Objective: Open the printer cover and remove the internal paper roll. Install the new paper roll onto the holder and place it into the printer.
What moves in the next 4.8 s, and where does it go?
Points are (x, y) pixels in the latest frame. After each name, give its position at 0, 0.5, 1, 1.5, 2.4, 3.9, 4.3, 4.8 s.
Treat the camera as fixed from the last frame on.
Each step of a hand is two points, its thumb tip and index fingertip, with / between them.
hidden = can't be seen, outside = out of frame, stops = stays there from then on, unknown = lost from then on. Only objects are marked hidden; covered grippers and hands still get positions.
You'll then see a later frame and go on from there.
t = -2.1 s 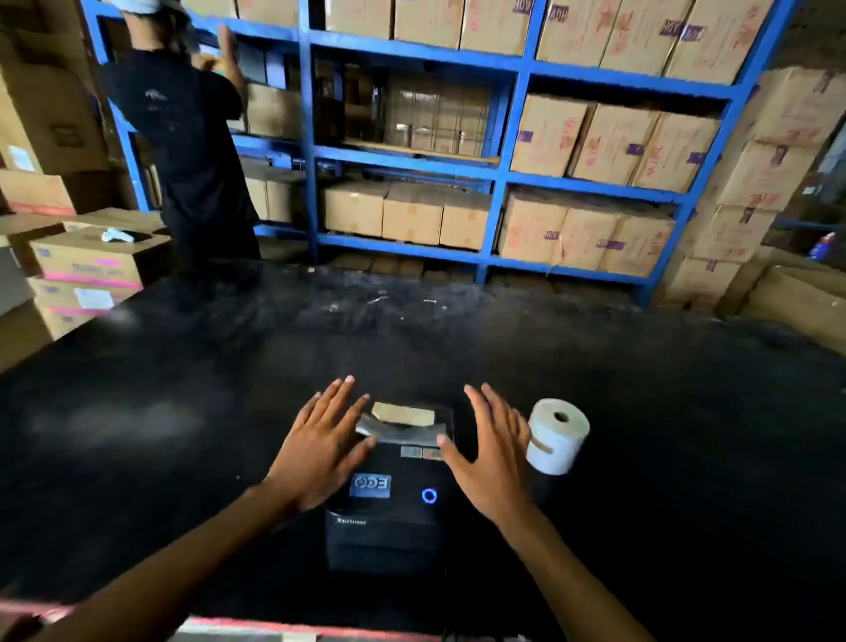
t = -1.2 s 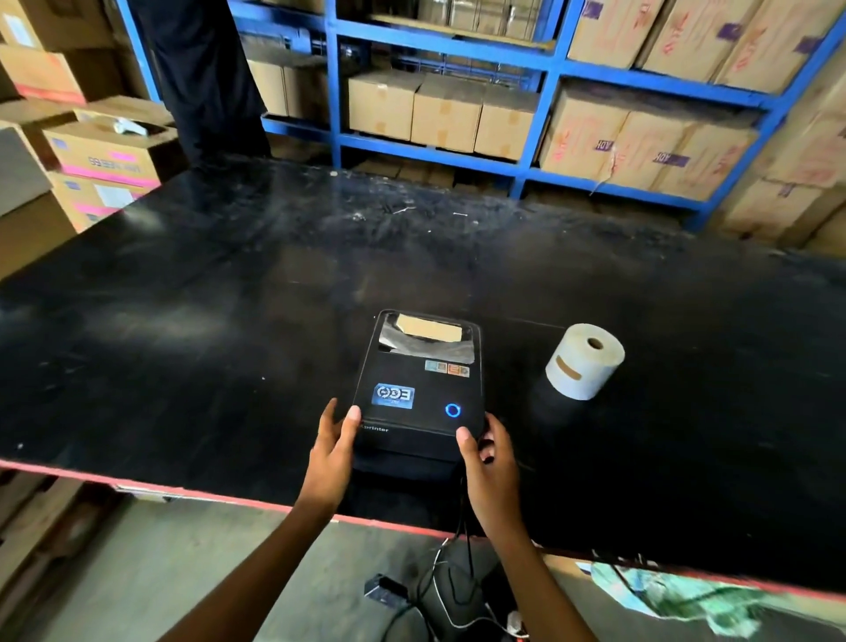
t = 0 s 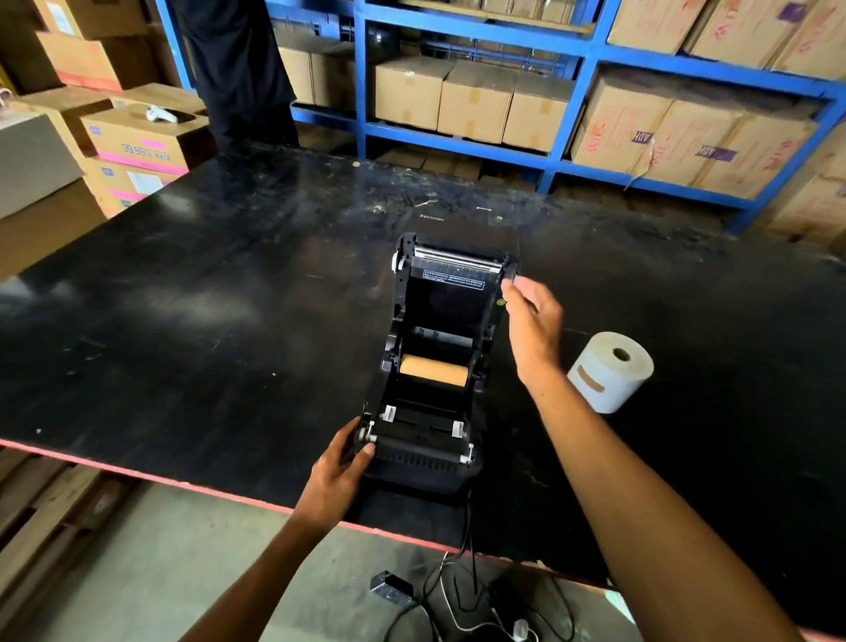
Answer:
black label printer's hinged cover: (449, 294) (452, 276) stops
white label paper roll: (611, 372) (611, 372) (611, 372) (611, 372) (611, 372) (608, 367) (625, 368) (631, 365)
empty brown cardboard core: (434, 371) (435, 368) (469, 371) (671, 451) (610, 431) (591, 455) stops
black roll holder spindle: (473, 377) (472, 372) (519, 375) (727, 470) (671, 447) (609, 480) stops
black roll holder end disc: (397, 363) (398, 359) (431, 352) (587, 399) hidden hidden hidden hidden
strip of brown tape: (590, 379) (590, 379) (590, 379) (590, 379) (590, 379) hidden (634, 356) (649, 357)
left hand: (370, 446)/(365, 418) (372, 450)/(366, 419) (427, 355)/(430, 335) (583, 409)/(578, 392) (597, 438)/(594, 423) (579, 357)/(584, 377) (601, 346)/(595, 369) (620, 341)/(619, 362)
right hand: (506, 284)/(511, 281) (458, 386)/(467, 365) (499, 390)/(503, 363) (712, 472)/(712, 461) (674, 450)/(670, 448) (592, 371)/(610, 354) (648, 356)/(637, 367) (667, 362)/(658, 358)

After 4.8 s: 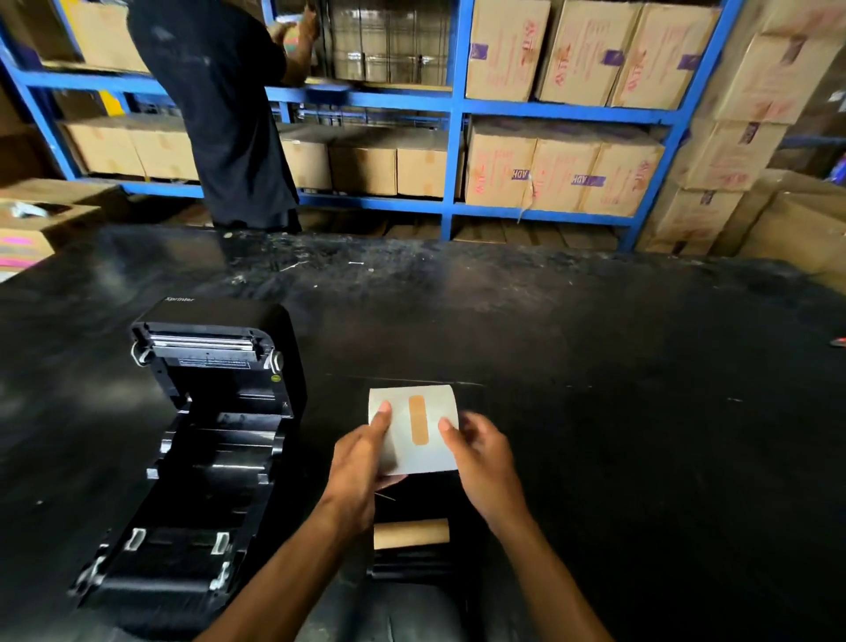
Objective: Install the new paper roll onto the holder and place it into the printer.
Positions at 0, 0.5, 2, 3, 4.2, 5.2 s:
white label paper roll: (414, 429) (401, 417) (378, 495) (378, 496) (437, 468) (475, 461)
black roll holder spindle: (416, 564) (416, 564) (416, 564) (476, 490) hidden (430, 446)
strip of brown tape: (418, 420) (419, 422) hidden (517, 625) stops
left hand: (391, 405)/(406, 426) (393, 401)/(382, 401) (349, 469)/(361, 485) (340, 478)/(350, 476) (412, 445)/(405, 432) (394, 458)/(384, 445)
right hand: (440, 422)/(448, 414) (424, 418)/(424, 396) (489, 564)/(496, 568) (522, 496)/(523, 489) (460, 447)/(455, 436) (511, 443)/(497, 442)

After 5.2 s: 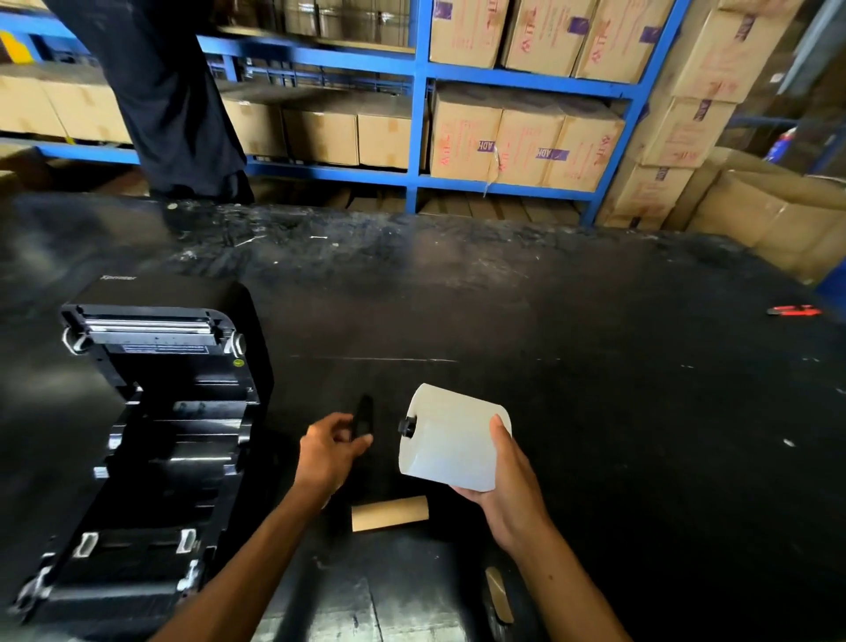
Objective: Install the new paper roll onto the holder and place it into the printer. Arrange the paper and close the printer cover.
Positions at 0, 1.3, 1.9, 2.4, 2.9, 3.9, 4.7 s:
white label paper roll: (453, 438) (268, 445) (118, 448) (139, 455) (158, 462) (153, 462) (147, 465)
left hand: (370, 439)/(359, 427) (179, 463)/(237, 457) (60, 458)/(89, 464) (92, 471)/(110, 449) (114, 480)/(124, 461) (117, 493)/(92, 509) (106, 512)/(80, 531)
right hand: (490, 419)/(475, 419) (306, 416)/(324, 389) (148, 437)/(187, 403) (157, 456)/(206, 417) (175, 468)/(219, 430) (178, 487)/(183, 509) (178, 499)/(176, 518)

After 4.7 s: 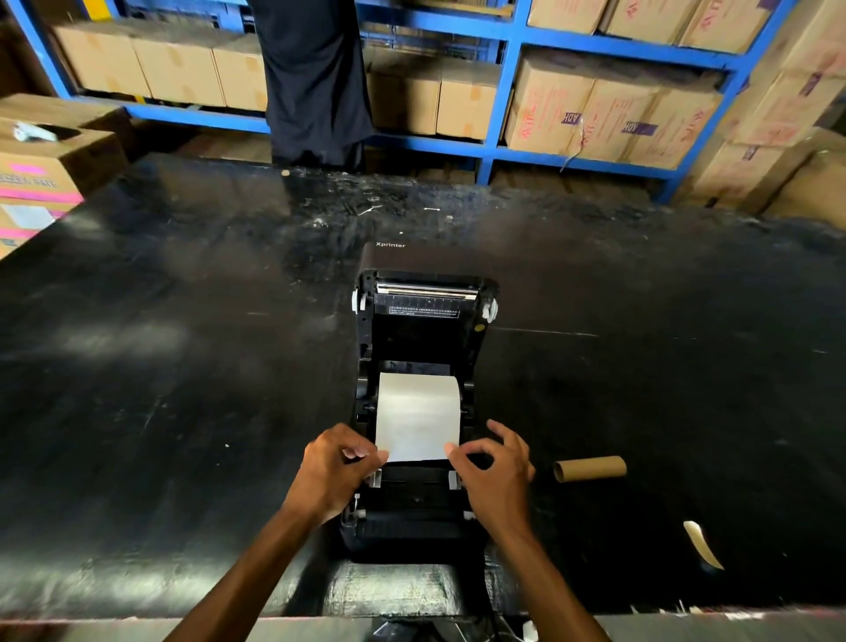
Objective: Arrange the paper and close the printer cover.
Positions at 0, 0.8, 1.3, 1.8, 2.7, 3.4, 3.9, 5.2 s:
white label paper roll: (418, 414) (420, 415) (419, 416) (419, 414) (419, 416) (418, 417) (420, 425) (422, 438)
left hand: (388, 452)/(378, 466) (368, 454)/(374, 465) (373, 454)/(375, 461) (377, 455)/(377, 458) (379, 457)/(376, 463) (374, 460)/(373, 462) (376, 571)/(390, 558) (330, 514)/(355, 522)
right hand: (446, 445)/(455, 461) (451, 463)/(447, 467) (449, 457)/(444, 464) (452, 465)/(449, 478) (451, 457)/(448, 466) (431, 519)/(427, 509) (443, 551)/(434, 544) (435, 614)/(426, 609)

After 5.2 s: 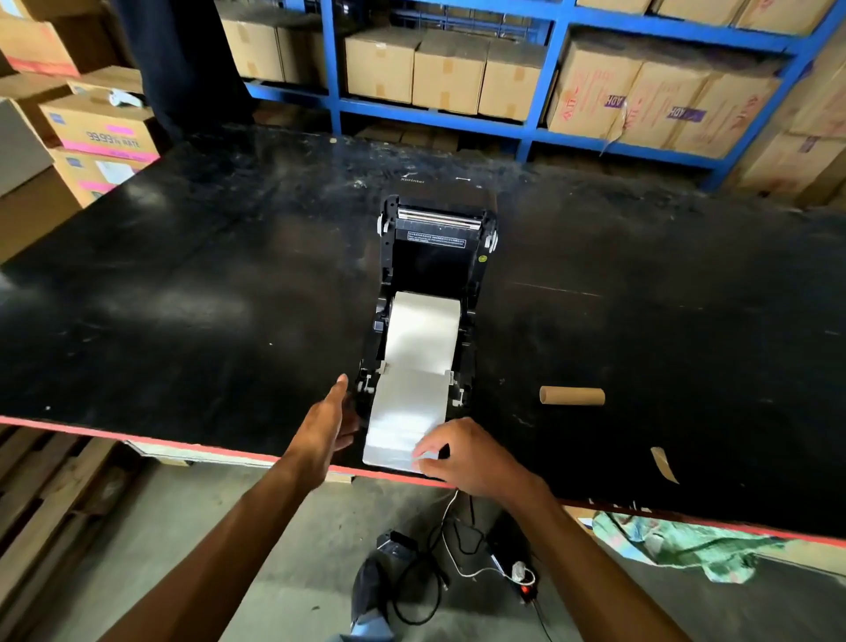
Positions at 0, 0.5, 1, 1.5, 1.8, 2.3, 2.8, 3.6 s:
black label printer's hinged cover: (438, 238) (438, 236) (426, 279) (421, 338) stops
left hand: (347, 380)/(366, 397) (337, 359)/(357, 399) (340, 362)/(359, 398) (366, 347)/(375, 388) (370, 361)/(371, 398) (365, 366)/(375, 398) stops
right hand: (419, 456)/(414, 455) (459, 189)/(458, 178) (459, 281)/(462, 265) (439, 395)/(479, 335) (466, 379)/(480, 382) (464, 382)/(459, 400) (463, 383)/(456, 401) (465, 382)/(459, 394)

